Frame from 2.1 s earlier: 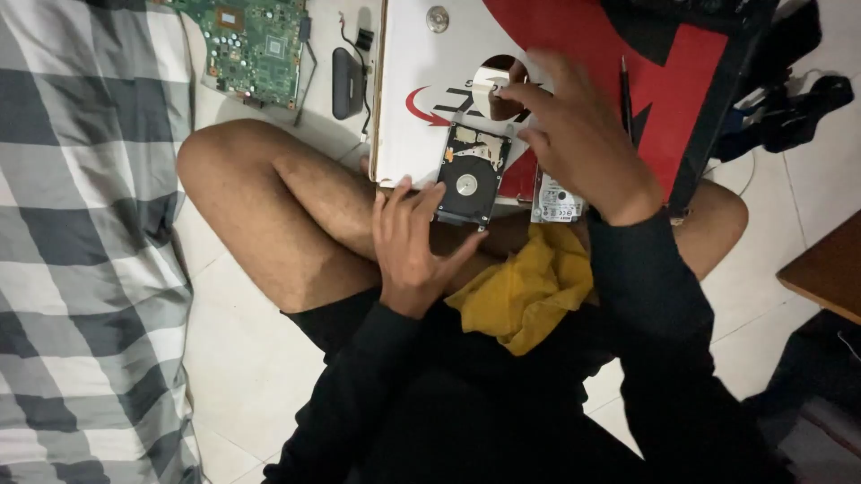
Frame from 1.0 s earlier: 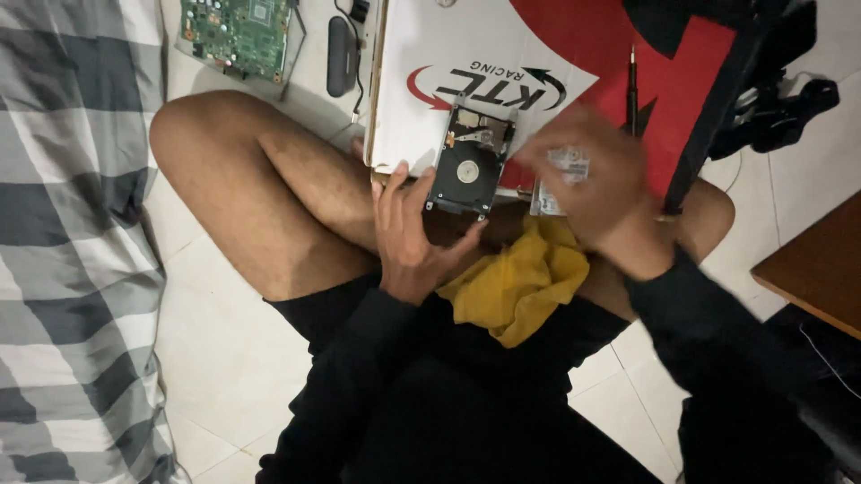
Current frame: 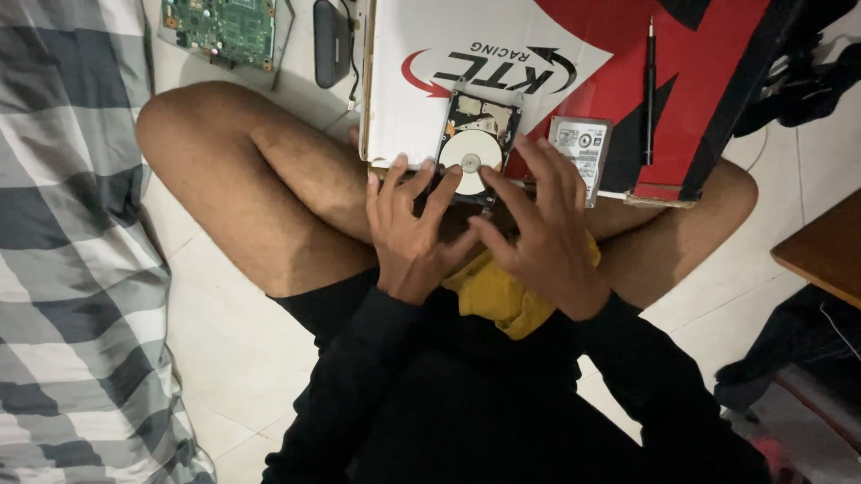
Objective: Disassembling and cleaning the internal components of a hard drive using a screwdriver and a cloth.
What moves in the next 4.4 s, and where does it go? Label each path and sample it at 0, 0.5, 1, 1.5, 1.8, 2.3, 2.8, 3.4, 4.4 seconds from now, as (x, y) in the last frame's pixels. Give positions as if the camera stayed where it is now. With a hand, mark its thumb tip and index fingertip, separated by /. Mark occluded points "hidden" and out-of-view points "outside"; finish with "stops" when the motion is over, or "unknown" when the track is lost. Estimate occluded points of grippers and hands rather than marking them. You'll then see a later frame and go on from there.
left hand: (478, 210)/(460, 170) (486, 208)/(460, 172) (489, 210)/(456, 167) (486, 210)/(454, 169) (484, 208)/(455, 173) (485, 212)/(459, 178) (488, 210)/(445, 165) (486, 211)/(463, 165) (487, 209)/(441, 147)
right hand: (474, 217)/(484, 171) (473, 165)/(500, 134) (473, 163)/(487, 146) (477, 178)/(495, 153) (484, 185)/(512, 140) (484, 158)/(488, 129) (508, 161)/(492, 148) (508, 208)/(487, 171) (515, 218)/(496, 157)

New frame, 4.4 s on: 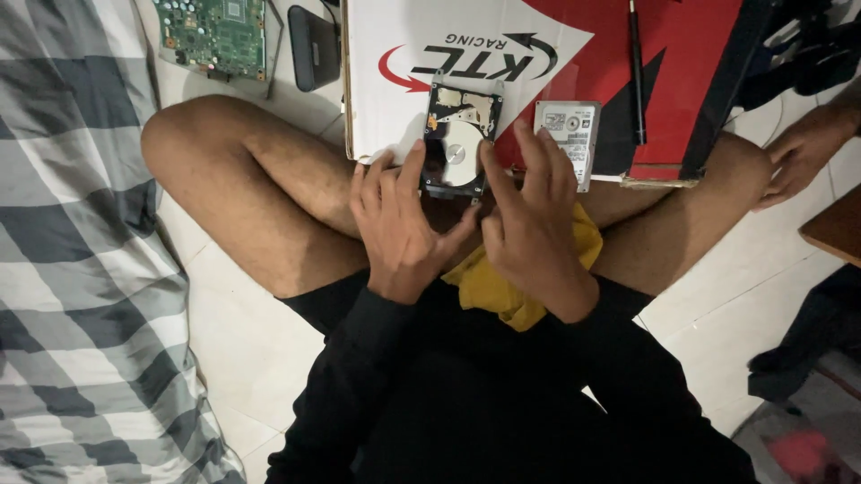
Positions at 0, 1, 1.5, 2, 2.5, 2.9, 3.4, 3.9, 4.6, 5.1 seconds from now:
small round metal spindle clamp: hidden hidden hidden hidden hidden hidden hidden hidden (473, 160) (455, 154)
left hand: (474, 202)/(419, 142) (477, 202)/(417, 143) (474, 202)/(419, 147) (477, 201)/(419, 154) (477, 202)/(421, 145) (408, 52)/(405, 31) outside/(370, 7) (407, 5)/(393, 17) (461, 158)/(480, 148) (392, 150)/(422, 138)
right hand: (502, 209)/(476, 149) (512, 211)/(477, 183) (517, 202)/(476, 167) (524, 201)/(501, 218) (533, 197)/(506, 208) (547, 206)/(515, 205) (552, 211)/(522, 209) (554, 214)/(532, 211) (474, 162)/(473, 148) (463, 155)/(460, 144)

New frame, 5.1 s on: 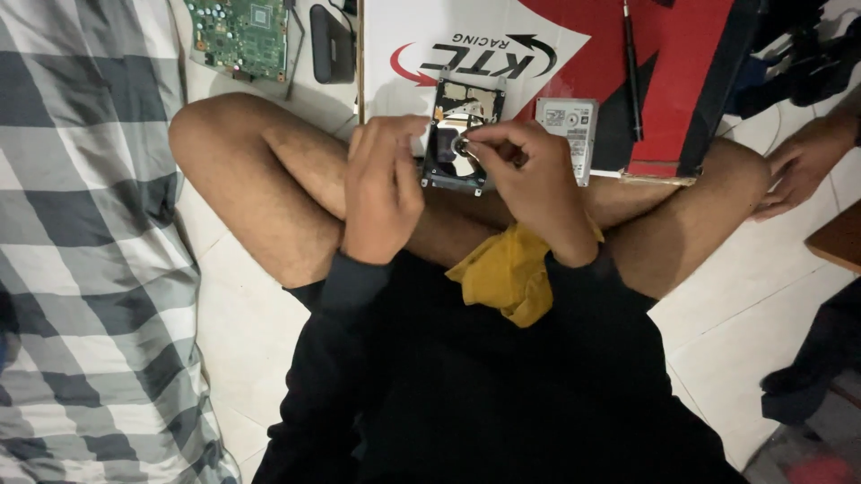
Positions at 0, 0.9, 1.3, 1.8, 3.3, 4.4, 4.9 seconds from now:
yellow cloth: (504, 274) (504, 274) (504, 274) (504, 274) (506, 258) (467, 202) (467, 208)
left hand: (401, 135)/(429, 125) (448, 176)/(455, 157) (447, 174)/(456, 155) (449, 174)/(457, 154) (458, 186)/(462, 142) (433, 194)/(470, 145) (426, 211)/(448, 147)
right hand: (468, 148)/(465, 136) (492, 167)/(467, 147) (495, 161)/(468, 140) (497, 162)/(467, 140) (492, 241)/(486, 226) (480, 163)/(467, 154) (475, 163)/(469, 165)

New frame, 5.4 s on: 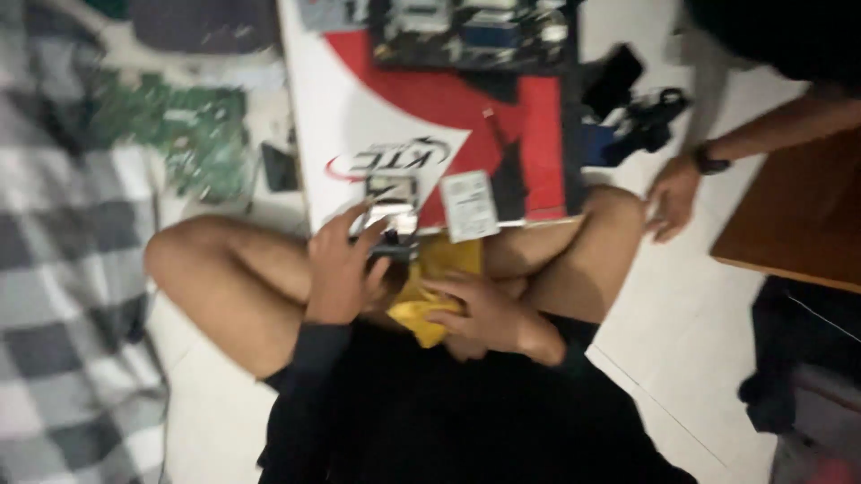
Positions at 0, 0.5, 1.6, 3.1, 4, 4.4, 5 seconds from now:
yellow cloth: (437, 286) (438, 296) (376, 231) (454, 330) stops
left hand: (390, 254)/(386, 220) (430, 261)/(391, 192) (397, 260)/(384, 212) (205, 52)/(216, 48) unknown
right hand: (426, 316)/(418, 280) (412, 337)/(434, 339) (394, 268)/(373, 240) (500, 296)/(490, 290) (427, 245)/(409, 214) (412, 246)/(395, 212) (440, 293)/(430, 290)

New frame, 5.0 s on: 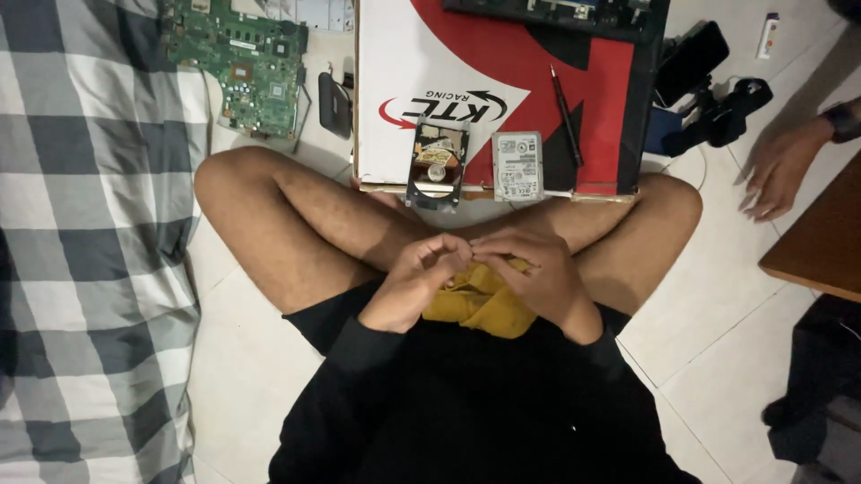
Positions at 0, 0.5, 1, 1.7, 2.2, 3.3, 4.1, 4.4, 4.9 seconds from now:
tiny screw: (472, 251) (448, 213) (451, 180) (478, 234) (509, 261) hidden (403, 212) (403, 216) hidden
left hand: (466, 255)/(474, 259) (437, 216)/(452, 232) (448, 213)/(444, 183) (468, 241)/(467, 229) (503, 268)/(503, 259) (410, 228)/(409, 226) (393, 215)/(393, 213) (394, 216)/(396, 215) (400, 217)/(400, 215)
right hand: (478, 252)/(469, 246) (454, 217)/(449, 217) (457, 187)/(454, 184) (489, 241)/(480, 233) (522, 280)/(510, 258) (444, 210)/(444, 179) (416, 189)/(427, 150) (419, 197)/(429, 154) (457, 188)/(468, 159)

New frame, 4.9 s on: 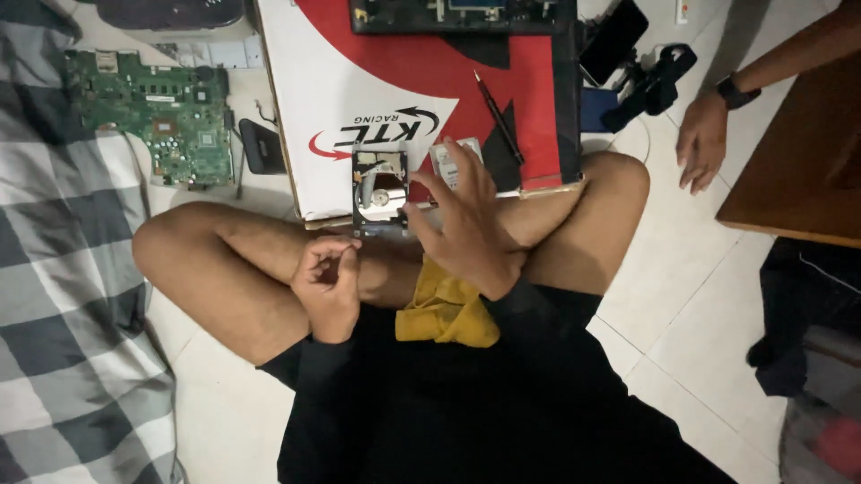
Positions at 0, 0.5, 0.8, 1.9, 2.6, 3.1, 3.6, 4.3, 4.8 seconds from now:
black precision screwdriver: (499, 117) (499, 117) (499, 117) (499, 117) (499, 117) (499, 117) (499, 117) (510, 151) (478, 198)
left hand: (350, 245)/(349, 244) (381, 256)/(378, 256) (390, 255)/(389, 250) (409, 270)/(413, 265) (389, 271)/(402, 261) (388, 241)/(396, 238) (374, 210)/(371, 205) (384, 201)/(383, 196) (392, 216)/(391, 213)
right hand: (402, 206)/(407, 175) (418, 253)/(415, 249) (441, 246)/(427, 243) (415, 259)/(407, 267) (403, 258)/(397, 262) (403, 239)/(399, 236) (503, 153)/(513, 132) (549, 133)/(541, 136) (526, 190)/(519, 179)

